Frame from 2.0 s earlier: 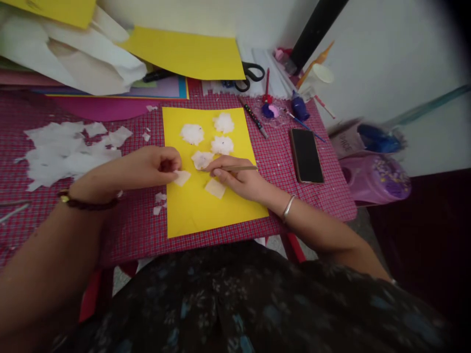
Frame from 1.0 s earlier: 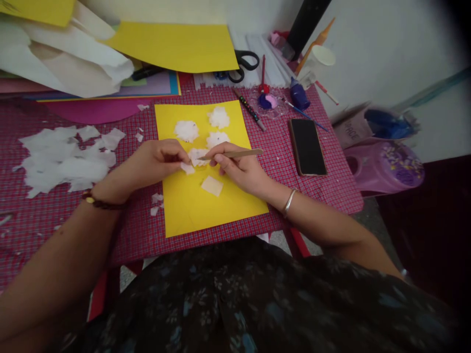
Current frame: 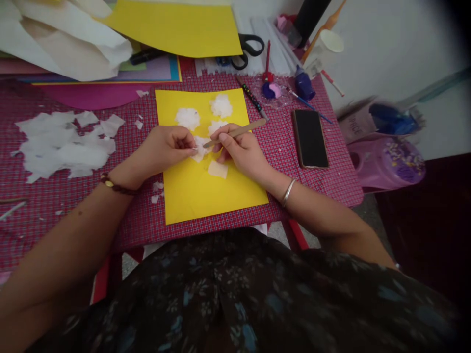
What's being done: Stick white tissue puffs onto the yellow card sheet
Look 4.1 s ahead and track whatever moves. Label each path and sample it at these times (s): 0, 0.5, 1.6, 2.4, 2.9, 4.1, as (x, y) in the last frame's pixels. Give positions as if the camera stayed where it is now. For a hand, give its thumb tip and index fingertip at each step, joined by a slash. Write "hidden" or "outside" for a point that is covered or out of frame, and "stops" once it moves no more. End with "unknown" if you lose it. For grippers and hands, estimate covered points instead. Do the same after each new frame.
flat wooden stick tool: (235, 133) (229, 153) (209, 184) (240, 129) (239, 123) (247, 120)
left hand: (199, 150)/(193, 151) (195, 149)/(193, 151) (198, 151)/(194, 144) (95, 117)/(100, 121) (109, 130)/(115, 133) (92, 129)/(86, 126)
right hand: (216, 129)/(210, 139) (209, 153)/(201, 157) (205, 171)/(202, 172) (225, 126)/(221, 140) (231, 120)/(230, 131) (238, 109)/(236, 118)

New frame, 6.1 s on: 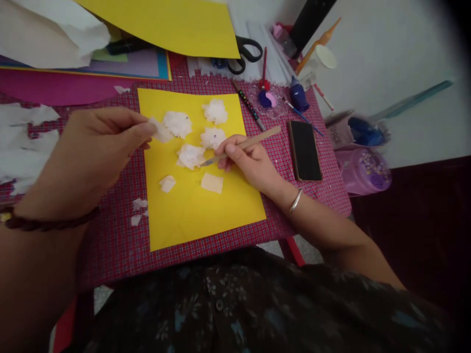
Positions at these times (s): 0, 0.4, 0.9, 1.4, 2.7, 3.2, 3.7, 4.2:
white tissue piece: (160, 130) (161, 132) (188, 155) (195, 155) hidden hidden hidden hidden
white tissue piece: (168, 183) (168, 183) (168, 183) (168, 183) (168, 183) (168, 180) (175, 177) (177, 159)
left hand: (158, 131)/(159, 133) (168, 137)/(157, 139) (181, 157)/(179, 159) (191, 162)/(190, 153) (168, 163)/(167, 163) (167, 187)/(166, 179) (172, 177)/(167, 179) (170, 159)/(168, 157)
right hand: (225, 142)/(215, 154) (214, 152)/(210, 159) (214, 145)/(208, 152) (217, 137)/(214, 147) (219, 153)/(212, 160) (217, 148)/(215, 158) (217, 153)/(210, 158) (217, 156)/(209, 163)

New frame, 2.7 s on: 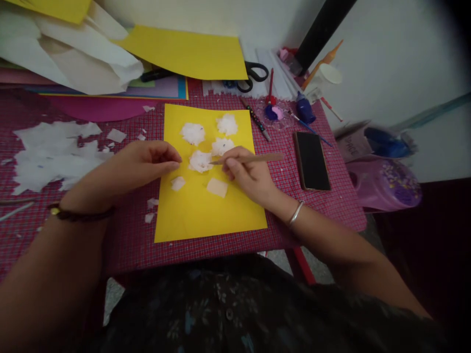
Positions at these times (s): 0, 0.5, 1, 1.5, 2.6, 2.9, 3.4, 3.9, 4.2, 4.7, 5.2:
flat wooden stick tool: (247, 159) (244, 154) (243, 158) (243, 161) (239, 164) (224, 176) (256, 159) (255, 148) (256, 149) (239, 175) (240, 164)
white tissue square: (217, 187) (217, 187) (217, 187) (217, 187) (217, 187) (217, 187) (217, 187) (219, 188) (220, 184) (205, 169) (152, 128)
white tissue piece: (178, 183) (180, 182) (185, 179) (188, 163) (207, 162) hidden hidden hidden hidden hidden hidden
left hand: (181, 168)/(180, 168) (179, 189)/(178, 182) (183, 180)/(179, 182) (183, 164)/(181, 163) (202, 160)/(204, 165) (198, 146)/(201, 142) (187, 146)/(188, 148) (214, 188)/(218, 184) (216, 183)/(212, 186) (208, 171)/(203, 156) (163, 138)/(151, 137)
right hand: (226, 160)/(220, 166) (223, 155)/(222, 165) (223, 159)/(218, 164) (223, 163)/(217, 169) (218, 166)/(210, 171) (214, 173)/(204, 176) (231, 159)/(220, 163) (232, 146)/(224, 158) (234, 147)/(225, 155) (218, 173)/(225, 170) (216, 171)/(208, 172)

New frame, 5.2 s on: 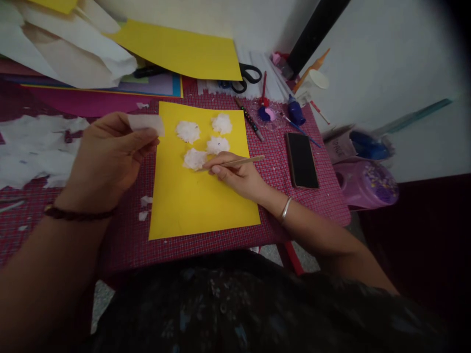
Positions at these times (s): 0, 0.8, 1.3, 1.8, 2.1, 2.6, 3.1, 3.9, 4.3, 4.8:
flat wooden stick tool: (234, 162) (236, 155) (226, 166) (218, 173) (216, 173) (213, 175) (213, 177) (237, 154) (231, 167) (215, 194)
white tissue square: (146, 125) (187, 179) (185, 180) (186, 185) (186, 185) (186, 185) (187, 185) (197, 158) (197, 157) hidden
left hand: (158, 135)/(146, 133) (185, 177)/(179, 178) (182, 178)/(179, 180) (180, 181)/(179, 184) (180, 181)/(180, 185) (179, 181)/(179, 184) (181, 181)/(180, 185) (192, 163)/(187, 163) (191, 163)/(187, 164) (183, 149)/(185, 148)
right hand: (211, 168)/(203, 169) (216, 157)/(207, 158) (209, 167)/(200, 168) (206, 174)/(195, 174) (209, 171)/(196, 172) (209, 175)/(195, 176) (210, 176)/(196, 177) (216, 153)/(210, 157) (210, 169)/(202, 171) (203, 182)/(196, 180)

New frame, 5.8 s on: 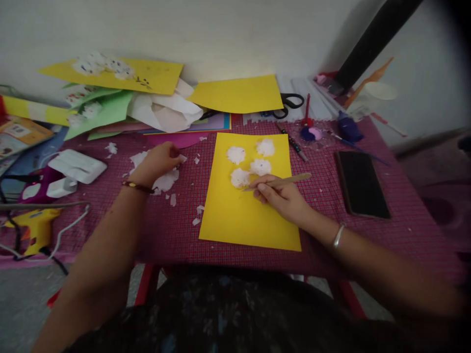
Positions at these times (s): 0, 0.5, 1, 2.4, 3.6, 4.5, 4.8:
flat wooden stick tool: (277, 182) (281, 180) (273, 184) (269, 186) (284, 170) (282, 173) (281, 177)
white tissue square: (182, 158) (214, 150) (229, 166) (243, 176) hidden hidden hidden
white tissue piece: hidden hidden hidden hidden hidden (169, 152) (219, 165)
left hand: (186, 159)/(178, 158) (216, 153)/(207, 150) (229, 168)/(223, 165) (239, 181)/(236, 178) (171, 153)/(167, 154) (174, 152)/(166, 150) (221, 168)/(212, 162)
right hand: (258, 185)/(252, 191) (260, 182)/(255, 185) (253, 187)/(246, 189) (253, 187)/(245, 187) (265, 170)/(261, 178) (263, 173)/(262, 183) (264, 174)/(261, 175)

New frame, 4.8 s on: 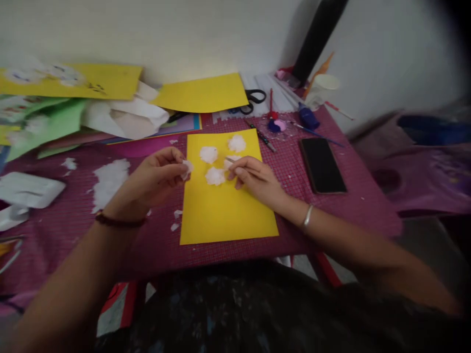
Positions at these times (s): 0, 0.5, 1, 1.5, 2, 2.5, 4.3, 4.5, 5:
flat wooden stick tool: (249, 170) (242, 178) (240, 181) (244, 188) (244, 181) (241, 182) (254, 165) (249, 168) (249, 168)
white tissue piece: (187, 167) (204, 174) (220, 180) (198, 170) (201, 180) (205, 180) hidden hidden hidden
white tissue square: hidden (209, 201) (212, 213) (212, 213) (212, 213) (212, 213) (213, 215) (214, 214) (198, 190)
left hand: (189, 169)/(180, 165) (214, 208)/(213, 195) (218, 182)/(215, 185) (199, 171)/(193, 171) (200, 180)/(200, 179) (202, 179)/(202, 180) (211, 210)/(208, 205) (215, 214)/(218, 208) (204, 190)/(202, 185)
right hand: (233, 170)/(231, 171) (227, 185)/(232, 182) (226, 187)/(229, 185) (228, 189)/(225, 188) (229, 183)/(227, 185) (226, 184)/(223, 187) (242, 160)/(236, 172) (237, 165)/(232, 177) (235, 167)/(233, 177)

